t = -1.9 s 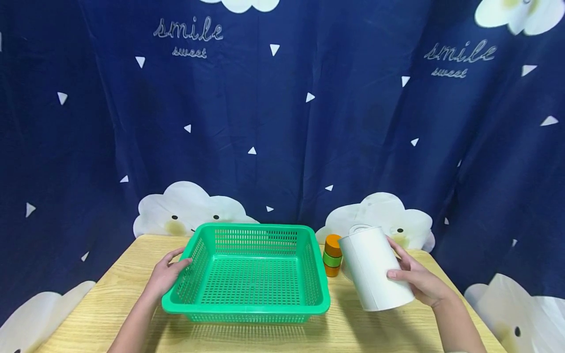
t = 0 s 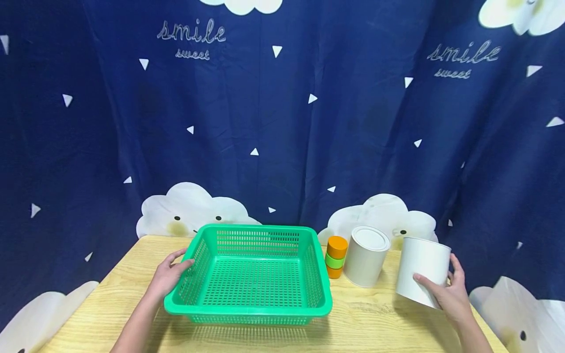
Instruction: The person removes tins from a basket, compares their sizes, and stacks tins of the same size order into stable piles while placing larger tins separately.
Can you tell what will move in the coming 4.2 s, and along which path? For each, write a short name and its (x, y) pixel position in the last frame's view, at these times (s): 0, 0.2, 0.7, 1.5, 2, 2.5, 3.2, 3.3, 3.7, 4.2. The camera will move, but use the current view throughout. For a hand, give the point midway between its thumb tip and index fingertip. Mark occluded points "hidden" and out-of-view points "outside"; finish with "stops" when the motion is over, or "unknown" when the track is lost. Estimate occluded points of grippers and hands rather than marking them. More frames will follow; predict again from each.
large white tin: (423, 272) (420, 272) (415, 271) (411, 264) (407, 262) (406, 260) stops
right hand: (438, 265) (434, 264) (428, 264) (420, 264) (415, 262) (414, 261) (414, 261) (414, 261) (414, 267) (415, 269)

